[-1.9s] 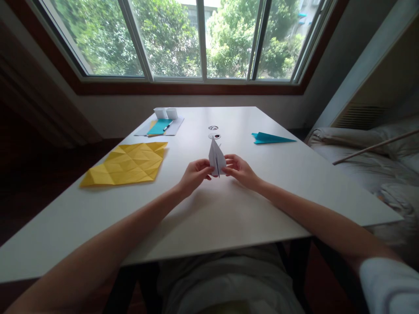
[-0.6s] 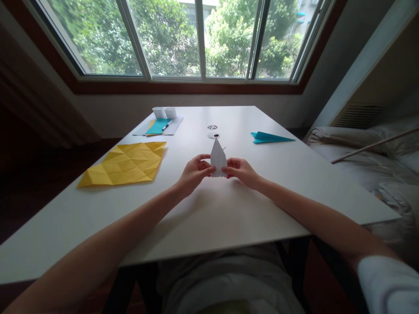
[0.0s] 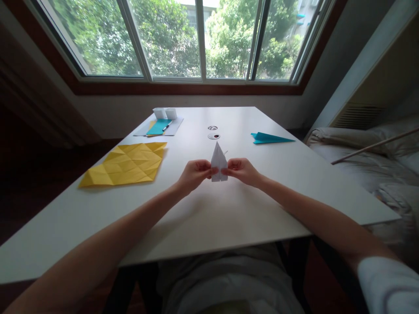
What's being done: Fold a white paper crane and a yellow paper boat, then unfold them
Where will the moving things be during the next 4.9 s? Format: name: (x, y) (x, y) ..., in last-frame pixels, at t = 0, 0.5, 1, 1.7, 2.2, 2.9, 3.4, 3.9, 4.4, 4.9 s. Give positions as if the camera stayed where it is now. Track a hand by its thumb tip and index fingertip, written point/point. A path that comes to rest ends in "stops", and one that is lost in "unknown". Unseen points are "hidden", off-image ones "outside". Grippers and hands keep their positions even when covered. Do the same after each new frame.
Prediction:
white paper crane: (219, 165) (219, 174) (219, 176) (220, 179) (220, 180) (220, 183) (219, 183) (219, 183) stops
left hand: (220, 170)/(215, 172) (216, 177)/(214, 175) (214, 176)/(212, 177) (214, 179)/(214, 183) (217, 188)/(215, 183) (216, 192)/(220, 191) (214, 190)/(210, 195) unknown
right hand: (223, 171)/(226, 173) (224, 176)/(228, 181) (223, 179)/(224, 173) (225, 179)/(224, 178) (226, 180)/(224, 180) (226, 180)/(223, 183) (227, 181)/(223, 183) (227, 181)/(224, 184) (222, 183)/(224, 183) (220, 182)/(225, 170)

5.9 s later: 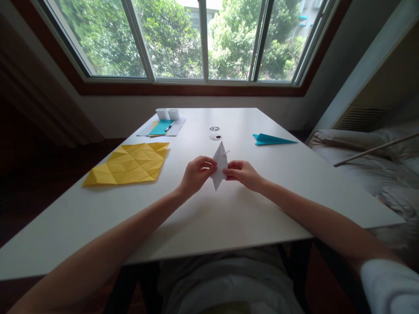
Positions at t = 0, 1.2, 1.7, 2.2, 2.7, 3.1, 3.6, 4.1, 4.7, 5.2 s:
white paper crane: (219, 167) (221, 168) (222, 175) (224, 176) (224, 184) (225, 183) (225, 184) (224, 183) (222, 179) (223, 173)
left hand: (217, 168)/(216, 166) (220, 170)/(221, 166) (218, 179)/(217, 172) (218, 178)/(217, 175) (215, 183)/(221, 186) (212, 187)/(223, 188) (212, 187)/(224, 186) (214, 174)/(212, 176) (220, 177)/(218, 173) (221, 172)/(216, 169)
right hand: (224, 171)/(224, 170) (226, 168)/(227, 158) (227, 175)/(225, 168) (228, 177)/(228, 177) (231, 180)/(226, 183) (232, 181)/(225, 183) (230, 183)/(227, 183) (229, 182)/(225, 178) (227, 180)/(224, 172) (227, 170)/(229, 163)

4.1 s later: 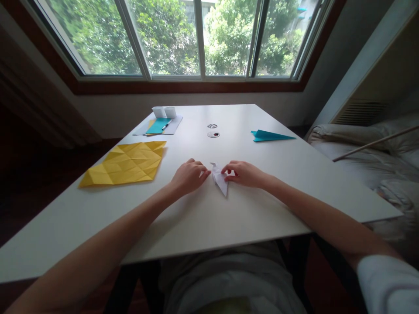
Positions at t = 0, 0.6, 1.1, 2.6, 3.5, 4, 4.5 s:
white paper crane: (221, 181) (219, 177) (219, 170) (216, 173) (220, 176) stops
left hand: (210, 172)/(209, 174) (217, 175)/(214, 171) (217, 169)/(213, 166) (214, 168)/(215, 166) (213, 172)/(214, 173) stops
right hand: (226, 179)/(223, 175) (224, 178)/(221, 170) (223, 168)/(225, 160) (228, 161)/(225, 158) (223, 170)/(222, 167) (223, 170)/(222, 171) (222, 170)/(223, 171)

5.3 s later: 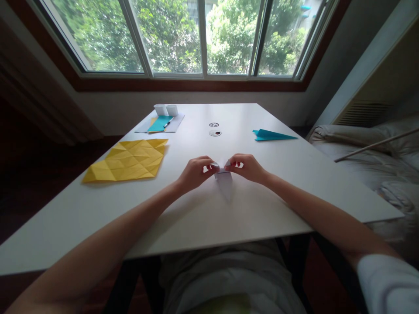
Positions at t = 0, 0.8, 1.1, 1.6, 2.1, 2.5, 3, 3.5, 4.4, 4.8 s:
left hand: (219, 169)/(217, 170) (218, 169)/(216, 168) (221, 171)/(221, 172) (216, 172)/(219, 173) (219, 170)/(219, 170) (218, 166)/(214, 159) (217, 167)/(216, 166) (215, 164)/(214, 165) (219, 166)/(217, 163) (220, 168)/(218, 167)

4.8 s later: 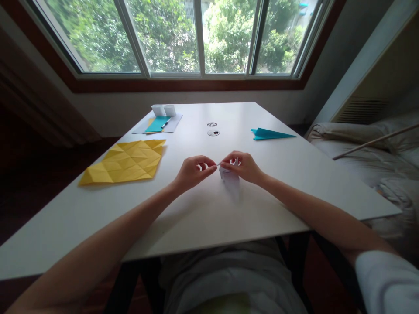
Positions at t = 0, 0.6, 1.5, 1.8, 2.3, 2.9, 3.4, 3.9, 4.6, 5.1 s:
white paper crane: (228, 175) (228, 178) (228, 178) (227, 178) (228, 178) (221, 178) (219, 170) (219, 175) (220, 176) (218, 170)
left hand: (217, 168)/(216, 167) (217, 168)/(215, 170) (215, 167)/(216, 168) (213, 167)/(213, 169) (215, 168)/(215, 169) (213, 166)/(213, 166) (214, 167)/(213, 165) (216, 175)/(215, 178) (211, 177)/(211, 178) (212, 173)/(212, 170)
right hand: (221, 165)/(222, 164) (220, 168)/(221, 168) (221, 168)/(222, 168) (221, 168)/(222, 167) (221, 168)/(222, 168) (226, 162)/(220, 164) (225, 165)/(226, 170) (224, 176)/(229, 179) (230, 176)/(232, 179) (229, 165)/(228, 164)

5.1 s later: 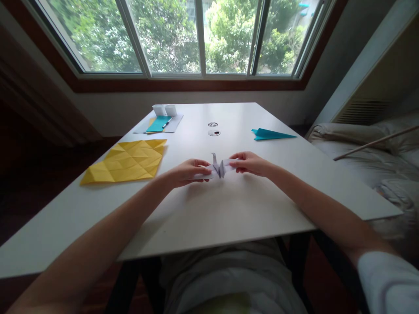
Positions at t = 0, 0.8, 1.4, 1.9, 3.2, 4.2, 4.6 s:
left hand: (213, 173)/(213, 169) (214, 165)/(207, 163) (207, 165)/(207, 165) (215, 169)/(214, 164) (219, 173)/(217, 171) (210, 170)/(209, 170) (211, 171)/(208, 170)

